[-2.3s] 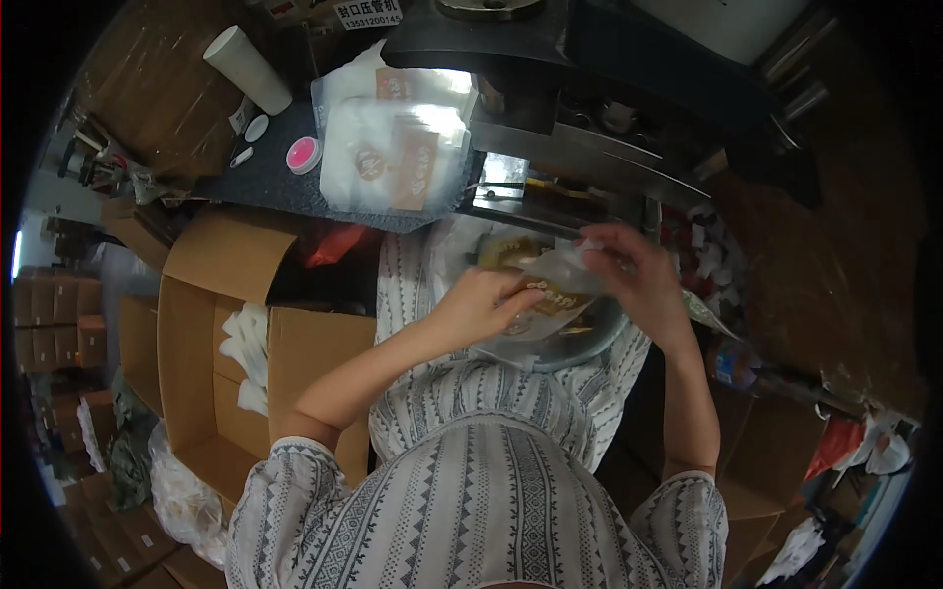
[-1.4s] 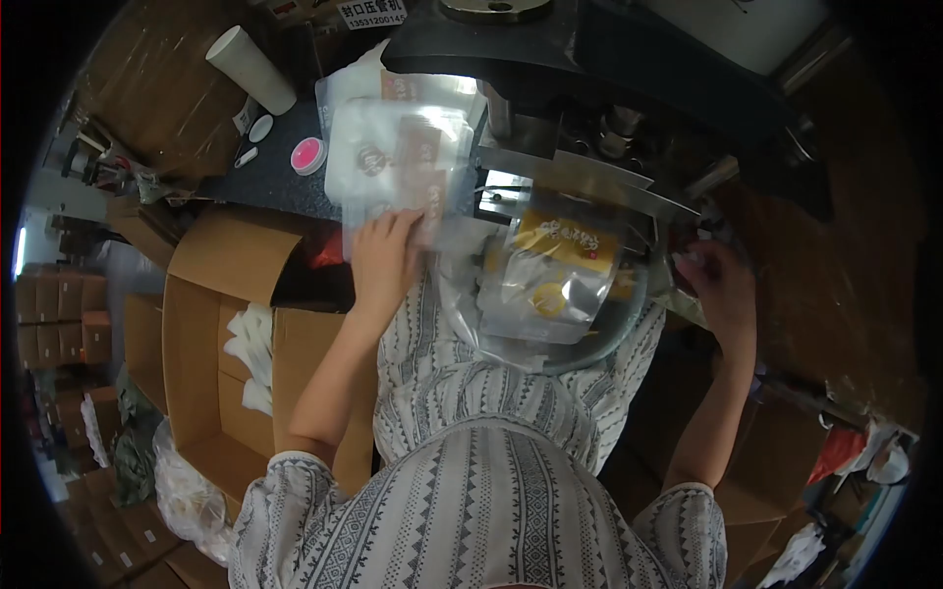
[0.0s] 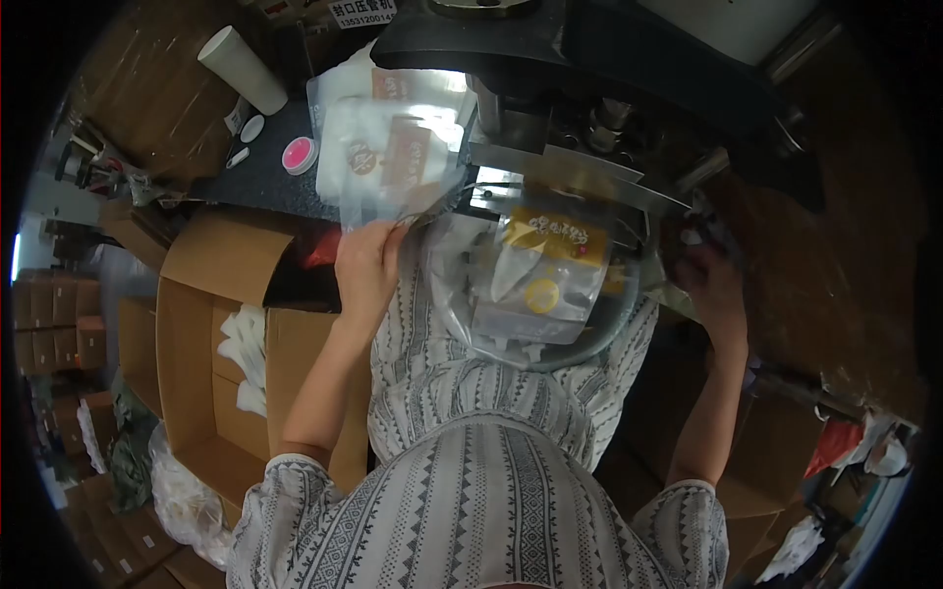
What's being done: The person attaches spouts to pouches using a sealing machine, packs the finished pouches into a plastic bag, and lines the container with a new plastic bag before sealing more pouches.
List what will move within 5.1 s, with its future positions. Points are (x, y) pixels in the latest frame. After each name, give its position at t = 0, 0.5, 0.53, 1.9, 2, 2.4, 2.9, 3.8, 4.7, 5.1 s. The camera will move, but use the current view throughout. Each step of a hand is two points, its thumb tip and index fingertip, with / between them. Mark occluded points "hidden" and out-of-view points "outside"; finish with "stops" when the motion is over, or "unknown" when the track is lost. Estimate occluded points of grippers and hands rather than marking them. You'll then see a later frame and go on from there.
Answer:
clear pouch with gold label: (401, 188) (469, 252) (472, 255) hidden hidden hidden hidden hidden hidden hidden
clear pouch with gold label: hidden (388, 154) (388, 154) (469, 264) (521, 288) (543, 272) (552, 265) hidden hidden hidden
clear pouch with gold label: hidden hidden hidden (388, 159) (388, 159) (388, 159) (388, 148) (482, 272) (548, 265) hidden
clear pouch with gold label: hidden hidden hidden hidden hidden hidden hidden (373, 143) (394, 201) (505, 297)
white plastic spout: (690, 239) (566, 256) (557, 261) hidden hidden hidden hidden hidden hidden hidden
white plastic spout: hidden hidden hidden (528, 275) (562, 247) hidden hidden hidden hidden hidden
white plastic spout: hidden hidden hidden hidden hidden hidden hidden hidden (617, 253) (548, 259)
left hand: (400, 236)/(400, 224) (449, 269)/(452, 255) (456, 274)/(459, 261) (464, 291)/(469, 280) (510, 292)/(508, 287) (529, 214)/(532, 227) (408, 134)/(392, 100) (478, 287)/(483, 273) (394, 234)/(391, 231) (485, 292)/(488, 282)
right hand: (686, 266)/(686, 253) (559, 269)/(574, 236) (555, 276)/(568, 240) (531, 284)/(531, 255) (559, 265)/(565, 230) (679, 293)/(695, 264) (688, 258)/(687, 246) (561, 280)/(547, 252) (619, 267)/(621, 238) (549, 275)/(543, 239)

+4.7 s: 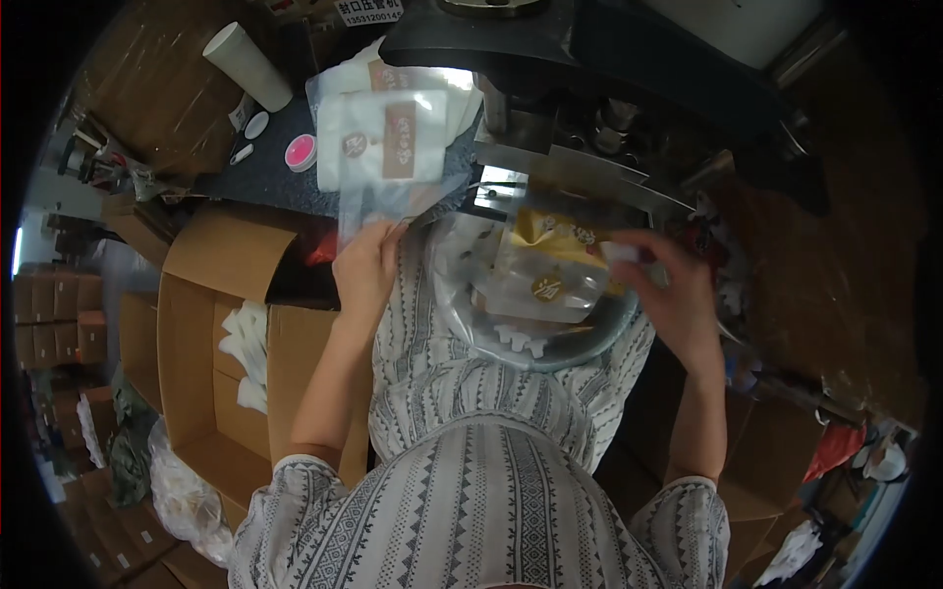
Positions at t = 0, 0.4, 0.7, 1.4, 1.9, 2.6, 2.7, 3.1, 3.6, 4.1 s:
clear pouch with gold label: (398, 199) (508, 295) (547, 271) (550, 275) (550, 275) hidden hidden hidden hidden hidden
clear pouch with gold label: hidden (379, 142) (379, 142) (398, 180) (399, 184) (441, 232) (465, 245) (532, 294) (545, 270) (545, 258)
white plastic spout: (620, 253) (551, 259) hidden hidden hidden hidden hidden hidden hidden hidden
white plastic spout: hidden hidden hidden hidden hidden (665, 248) (612, 250) (577, 231) (567, 211) (559, 196)
left hand: (397, 232)/(394, 229) (487, 291)/(491, 281) (548, 221)/(550, 232) (420, 233)/(420, 192) (413, 233)/(418, 193) (429, 257)/(434, 244) (460, 270)/(467, 256) (529, 288)/(524, 285) (534, 227)/(539, 237) (421, 144)/(403, 106)
right hand: (622, 267)/(624, 239) (552, 275)/(546, 239) (662, 266)/(671, 235) (689, 270)/(700, 253) (684, 254)/(687, 235) (666, 254)/(672, 231) (611, 264)/(618, 235) (594, 267)/(606, 230) (610, 358)/(620, 339) (630, 355)/(636, 352)

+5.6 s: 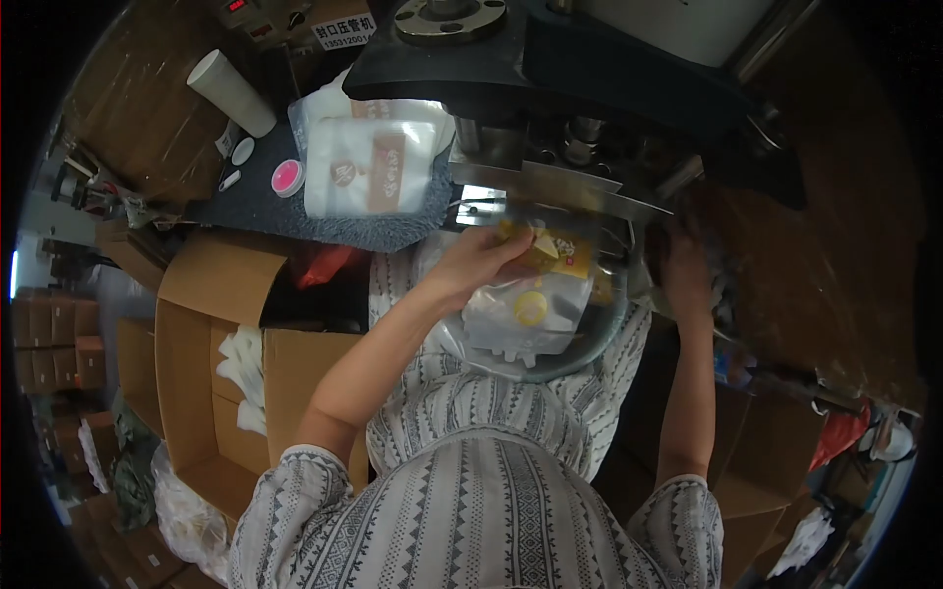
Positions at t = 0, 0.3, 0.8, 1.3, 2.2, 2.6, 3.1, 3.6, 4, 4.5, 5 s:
clear pouch with gold label: (370, 168) (387, 178) (455, 264) (533, 284) (522, 291) hidden hidden hidden hidden hidden hidden
clear pouch with gold label: hidden hidden (368, 165) (368, 165) (371, 167) (390, 248) (529, 305) (537, 271) (537, 271) hidden hidden
clear pouch with gold label: hidden hidden hidden hidden hidden (374, 169) (374, 169) (383, 183) (424, 266) (515, 314) (541, 282)
white plastic spout: hidden hidden hidden hidden hidden (609, 272) (551, 221) (548, 214) (546, 209) hidden hidden
left hand: (527, 235)/(531, 241) (428, 244)/(412, 209) (437, 280)/(443, 265) (529, 232)/(533, 243) (389, 183)/(340, 148) (396, 269)/(396, 254) (524, 283)/(523, 287) (431, 247)/(412, 199) (412, 277)/(415, 265) (512, 301)/(505, 295) (429, 200)/(393, 161)
right hand: (666, 228)/(670, 208) (665, 234)/(672, 212) (553, 269)/(556, 245) (624, 274)/(626, 246) (685, 268)/(688, 250) (609, 282)/(611, 254) (591, 262)/(597, 231) (665, 266)/(657, 242) (557, 272)/(560, 247) (560, 277)/(561, 240) (653, 244)/(653, 229)

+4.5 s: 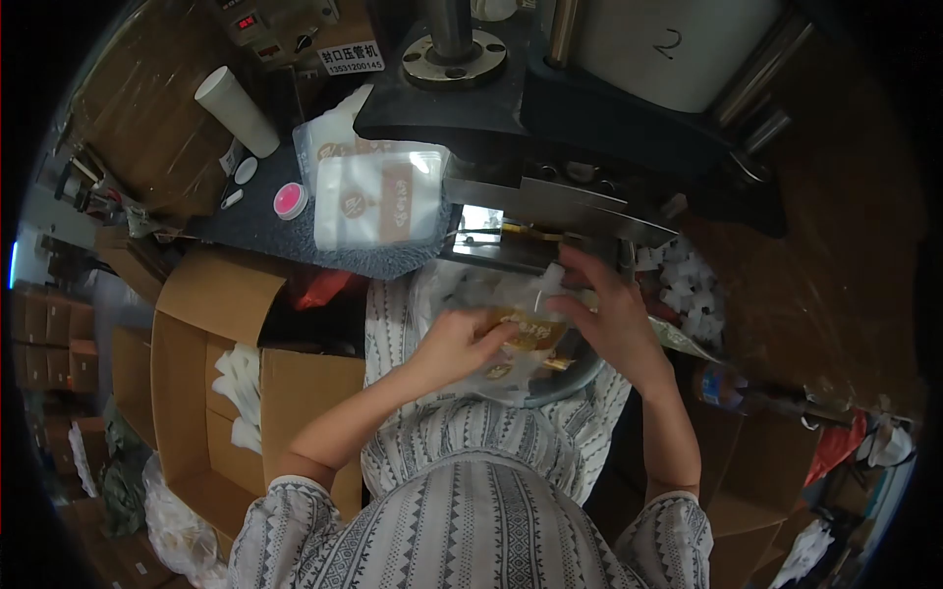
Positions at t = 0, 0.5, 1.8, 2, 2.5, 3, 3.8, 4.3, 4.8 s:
clear pouch with gold label: (508, 342) (534, 310) hidden hidden hidden hidden hidden hidden hidden
clear pouch with gold label: (380, 199) (374, 202) (531, 300) (531, 300) hidden hidden hidden hidden hidden
clear pouch with gold label: hidden hidden (378, 204) (383, 237) (451, 302) (529, 309) hidden hidden hidden
clear pouch with gold label: hidden hidden hidden hidden (377, 202) (377, 202) (448, 301) (530, 310) (531, 298)
clear pouch with gold label: hidden hidden hidden hidden hidden hidden (378, 205) (378, 205) (379, 250)
left hand: (506, 329)/(499, 323) (428, 230)/(394, 191) (462, 242)/(448, 230) (417, 285)/(406, 242) (432, 312)/(432, 302) (526, 263)/(528, 285) (433, 317)/(434, 308) (529, 261)/(534, 274) (394, 279)/(395, 256)
right hand: (552, 307)/(554, 270) (643, 272)/(643, 257) (670, 300)/(671, 288) (670, 300)/(669, 286) (555, 310)/(545, 286) (625, 306)/(633, 273) (531, 305)/(526, 283) (623, 302)/(631, 268) (666, 297)/(670, 278)

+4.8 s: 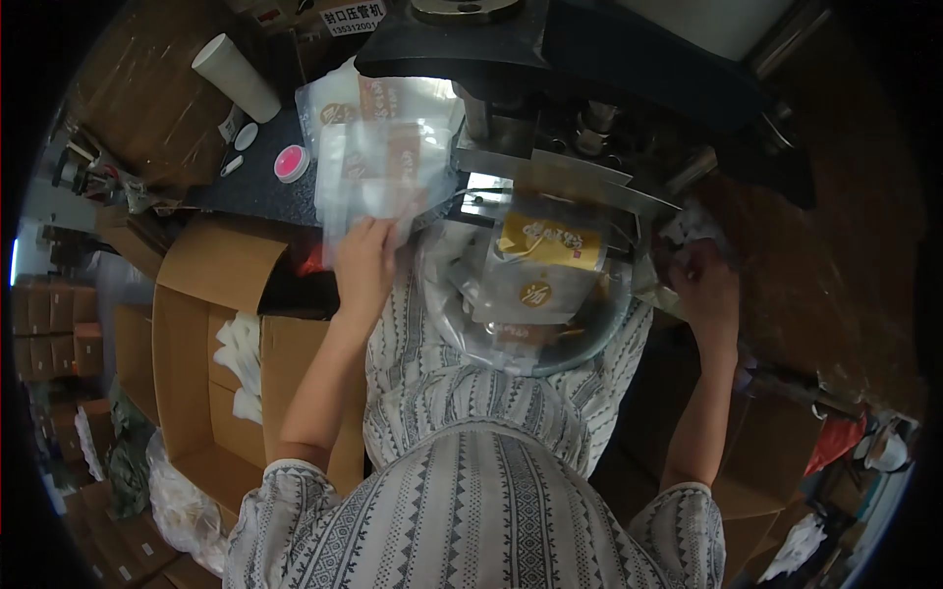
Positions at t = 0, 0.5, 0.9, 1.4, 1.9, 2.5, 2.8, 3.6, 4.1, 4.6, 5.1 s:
clear pouch with gold label: (383, 209) (482, 277) (543, 269) (544, 260) hidden hidden hidden hidden hidden hidden hidden
clear pouch with gold label: hidden (382, 171) (382, 171) (384, 216) (507, 290) (540, 276) (540, 276) hidden hidden hidden hidden
clear pouch with gold label: hidden hidden hidden hidden (379, 164) (384, 167) (391, 238) (545, 277) (543, 266) (543, 266) hidden
clear pouch with gold label: hidden hidden hidden hidden hidden hidden (381, 165) (381, 165) (384, 187) (384, 203) (494, 269)
white plastic spout: hidden hidden hidden (669, 262) (550, 260) hidden hidden hidden hidden hidden hidden
left hand: (399, 239)/(399, 216) (476, 296)/(477, 290) (544, 227)/(544, 234) (407, 248)/(398, 215) (492, 304)/(490, 295) (425, 204)/(396, 166) (401, 256)/(402, 245) (530, 222)/(535, 231) (409, 240)/(404, 199) (396, 240)/(395, 209) (459, 294)/(460, 285)
right hand: (682, 268)/(687, 248) (555, 281)/(538, 258) (641, 263)/(643, 233) (660, 264)/(675, 241) (547, 278)/(544, 246) (663, 239)/(660, 220) (574, 265)/(581, 236) (678, 275)/(689, 256) (679, 267)/(677, 245) (685, 267)/(677, 240) (562, 284)/(573, 266)

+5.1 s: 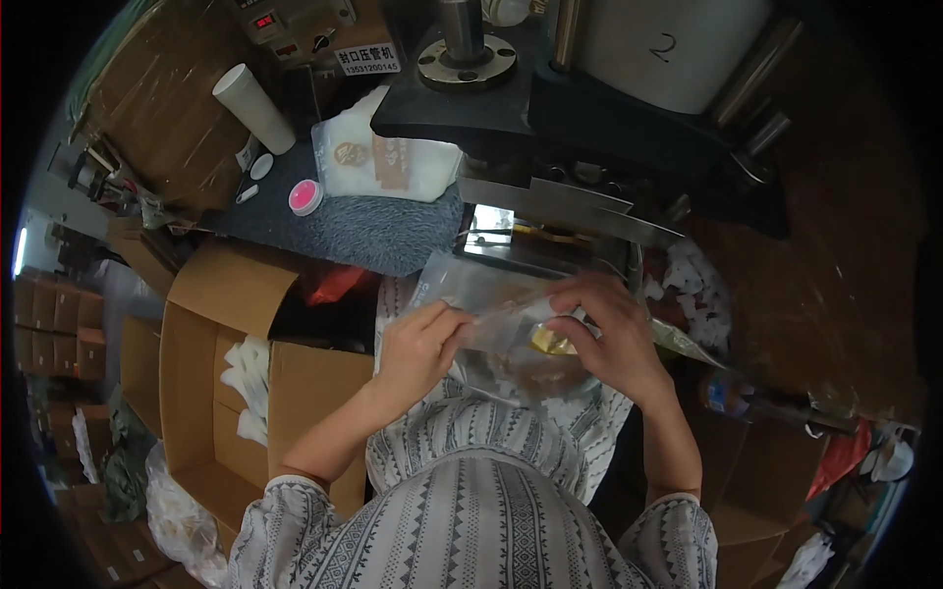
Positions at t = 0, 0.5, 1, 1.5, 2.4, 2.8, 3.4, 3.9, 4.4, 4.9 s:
clear pouch with gold label: (494, 306) (537, 315) (540, 314) (523, 334) hidden hidden hidden hidden hidden hidden
large clear plastic bag: (523, 339) (523, 339) (523, 339) (523, 339) (518, 363) (493, 348) (513, 359) (507, 348) (505, 341) (507, 336)
left hand: (461, 328)/(462, 320) (534, 276)/(532, 295) (523, 282)/(529, 290) (485, 359)/(475, 338) (485, 366)/(498, 361) (262, 341)/(275, 331) (507, 400)/(505, 373) (528, 356)/(507, 310) (515, 318)/(523, 325) (507, 336)/(523, 321)
right hand: (555, 320)/(565, 303) (593, 353)/(593, 337) (550, 394)/(546, 389) (501, 388)/(517, 347) (610, 331)/(620, 327) (611, 337)/(615, 333) (566, 390)/(568, 386) (537, 345)/(539, 338) (530, 356)/(536, 354) (519, 323)/(516, 321)

